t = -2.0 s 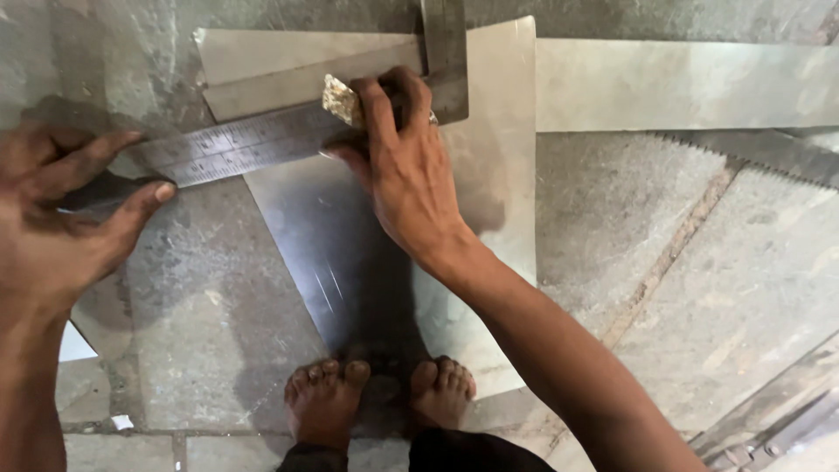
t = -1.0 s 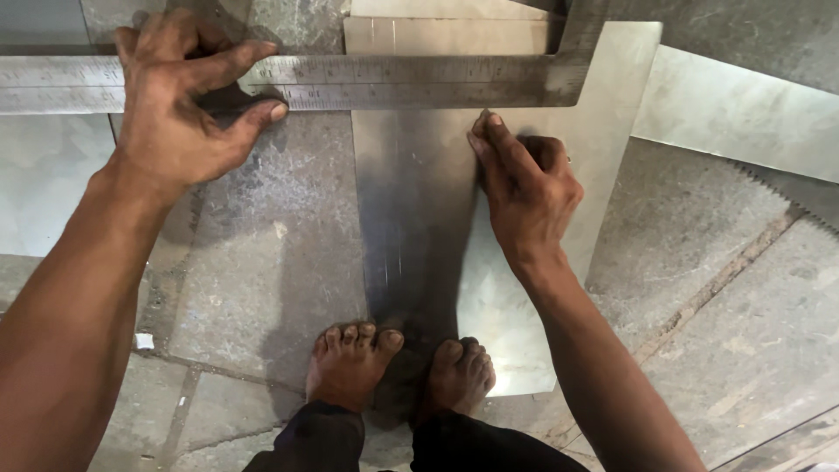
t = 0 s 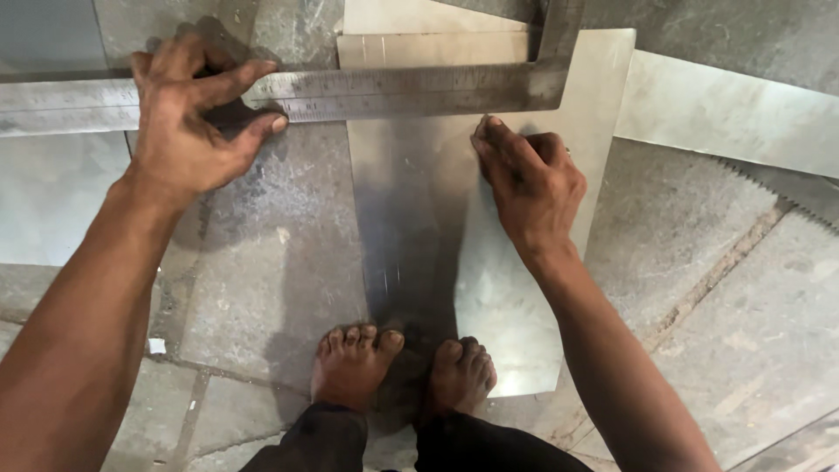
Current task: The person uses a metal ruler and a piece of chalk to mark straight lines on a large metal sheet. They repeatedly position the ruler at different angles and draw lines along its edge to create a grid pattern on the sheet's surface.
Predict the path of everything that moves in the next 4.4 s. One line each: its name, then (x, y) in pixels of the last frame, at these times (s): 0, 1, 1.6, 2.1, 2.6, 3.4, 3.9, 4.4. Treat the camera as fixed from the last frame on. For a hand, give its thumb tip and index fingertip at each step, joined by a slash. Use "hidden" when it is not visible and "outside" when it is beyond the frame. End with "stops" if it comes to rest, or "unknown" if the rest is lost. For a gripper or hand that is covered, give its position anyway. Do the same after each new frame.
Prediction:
L-shaped steel ruler: (308, 96) (401, 187) (403, 188) (403, 181) (417, 179) (422, 183) (308, 196) (310, 200)
marking tool with yellowish end: (484, 128) (426, 335) (441, 319) (514, 215) (519, 210) (516, 213) (438, 171) (433, 176)
left hand: (283, 134)/(266, 81) (370, 220)/(365, 179) (371, 220)/(367, 178) (376, 213)/(376, 172) (383, 213)/(383, 173) (392, 214)/(391, 174) (274, 222)/(255, 178) (267, 224)/(248, 180)
right hand: (483, 145)/(495, 120) (416, 354)/(419, 332) (434, 337)/(438, 313) (508, 227)/(524, 209) (518, 232)/(524, 220) (500, 249)/(508, 237) (412, 207)/(455, 161) (410, 208)/(451, 166)

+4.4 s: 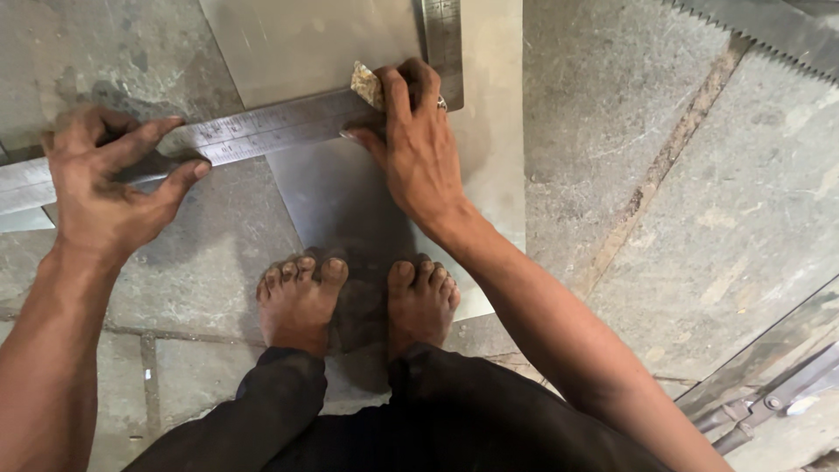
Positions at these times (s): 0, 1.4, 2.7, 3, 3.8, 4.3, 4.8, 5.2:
L-shaped steel ruler: (243, 135) (268, 137) (225, 236) (246, 237) (246, 239) (251, 234) (241, 230) (226, 214)
marking tool with yellowish end: (370, 87) (423, 201) (359, 213) (362, 216) (366, 216) (361, 211) (366, 203) (435, 144)
left hand: (209, 171)/(173, 124) (246, 167)/(225, 122) (206, 273)/(158, 228) (220, 262)/(168, 237) (233, 262)/(183, 235) (231, 261)/(182, 231) (300, 218)/(256, 151) (378, 113)/outside
right hand: (354, 129)/(384, 69) (427, 196)/(426, 184) (373, 230)/(361, 190) (370, 229)/(365, 192) (371, 228)/(369, 188) (369, 221)/(365, 181) (376, 216)/(371, 177) (427, 163)/(422, 119)

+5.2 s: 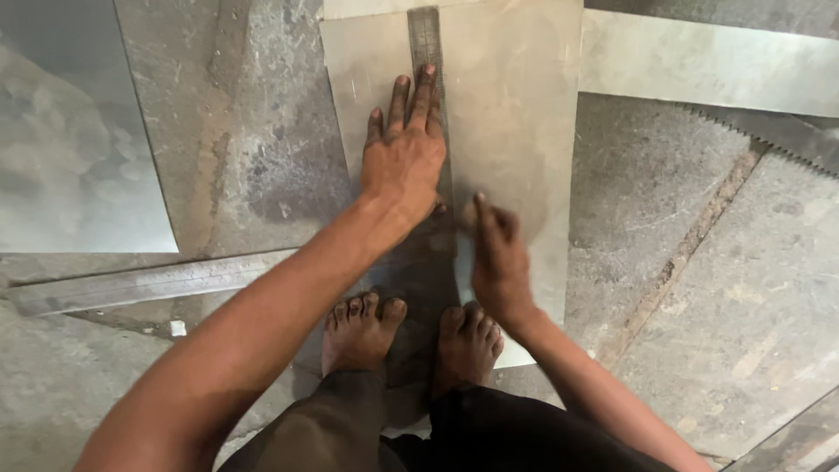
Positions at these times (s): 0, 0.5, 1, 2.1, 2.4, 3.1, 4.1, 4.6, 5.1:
L-shaped steel ruler: (288, 265) (279, 246) (307, 270) (307, 271) (296, 267) (299, 259) (316, 270) (324, 271) (326, 266)
marking tool with yellowish end: (475, 216) (462, 233) (411, 268) (417, 271) (444, 254) (462, 129) (430, 268) (436, 267) (440, 268)
left hand: (424, 185)/(429, 85) (431, 181)/(427, 65) (284, 298)/(255, 261) (280, 292)/(249, 261) (302, 287)/(261, 239) (431, 202)/(427, 98) (276, 292)/(245, 263) (278, 296)/(249, 267) (280, 290)/(252, 260)
right hand: (465, 231)/(465, 196) (472, 233)/(471, 177) (418, 280)/(414, 241) (426, 272)/(422, 236) (444, 256)/(456, 212) (475, 169)/(478, 106) (444, 272)/(442, 241) (448, 270)/(448, 236) (450, 270)/(455, 236)

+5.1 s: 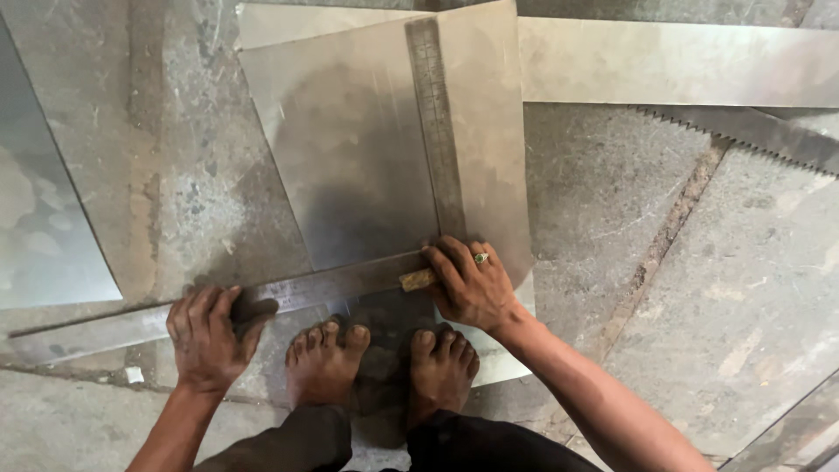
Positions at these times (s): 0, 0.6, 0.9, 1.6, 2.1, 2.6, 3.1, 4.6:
L-shaped steel ruler: (304, 290) (308, 284) (267, 290) (277, 279) (305, 279) (313, 279) (314, 271) (291, 252)
marking tool with yellowish end: (418, 279) (457, 251) (512, 164) (487, 221) (424, 263) (421, 264) (426, 255) (528, 180)
left hand: (264, 319)/(233, 291) (303, 301)/(263, 249) (445, 216)/(426, 99) (432, 212)/(416, 121) (263, 307)/(231, 279) (263, 313)/(230, 287) (270, 302)/(237, 276) (457, 176)/(439, 83)
right hand: (430, 281)/(428, 246) (461, 252)/(470, 222) (511, 193)/(514, 152) (489, 253)/(488, 205) (434, 267)/(432, 231) (431, 267)/(434, 233) (436, 259)/(438, 223) (513, 216)/(520, 181)

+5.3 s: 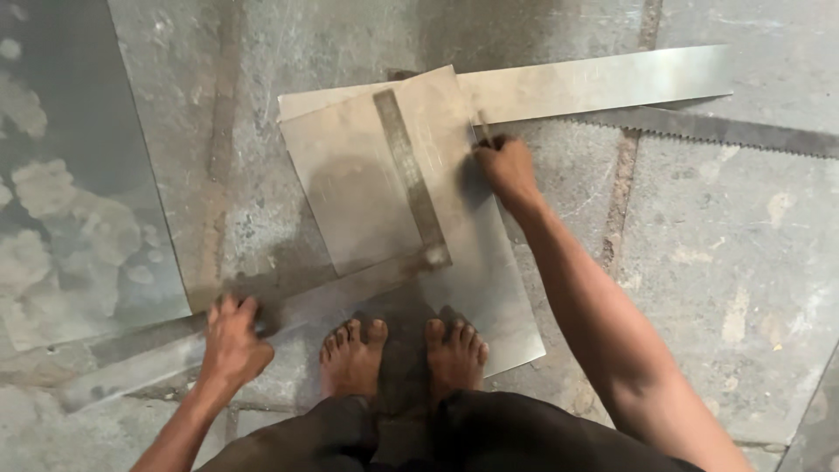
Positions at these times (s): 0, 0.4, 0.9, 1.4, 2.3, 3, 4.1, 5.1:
L-shaped steel ruler: (308, 305) (307, 280) (213, 77) (446, 149) (426, 172) (430, 180) (415, 86) (419, 110)
marking tool with yellowish end: (484, 131) (489, 88) (723, 25) (494, 256) (523, 264) (504, 206) (478, 270) (496, 140)
large rectangular metal sheet: (406, 229) (431, 205) (525, 52) (330, 140) stops
left hand: (254, 340)/(257, 301) (234, 370)/(206, 343) (135, 267)/(99, 261) (397, 179)/(371, 158) (402, 193)/(404, 160) (404, 197)/(406, 169) (390, 108)/(382, 74) (389, 128)/(383, 96)
right hand: (483, 156)/(487, 153) (466, 109)/(480, 116) (669, 25)/(662, 37) (483, 248)/(484, 251) (505, 259)/(517, 236) (501, 216)/(510, 203) (470, 275)/(475, 270) (496, 148)/(505, 137)

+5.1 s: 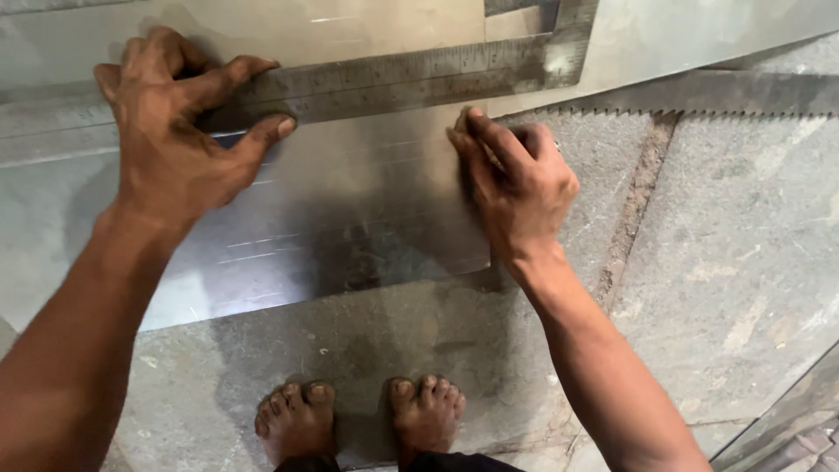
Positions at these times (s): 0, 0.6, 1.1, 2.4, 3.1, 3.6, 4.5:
L-shaped steel ruler: (328, 89) (308, 77) outside (361, 187) (356, 167) (366, 127) hidden
marking tool with yellowish end: (464, 126) (460, 111) (444, 428) (441, 429) (442, 418) (501, 380) (462, 349)
left hand: (283, 136)/(256, 80) (267, 125)/(242, 64) (298, 137)/(304, 105) (223, 69)/(230, 70) (313, 351)/(304, 338) outside unknown
right hand: (465, 142)/(479, 116) (456, 137)/(478, 129) (383, 461)/(438, 404) (423, 415)/(455, 409) (427, 406)/(460, 396) (480, 378)/(511, 350) (474, 359)/(468, 305)

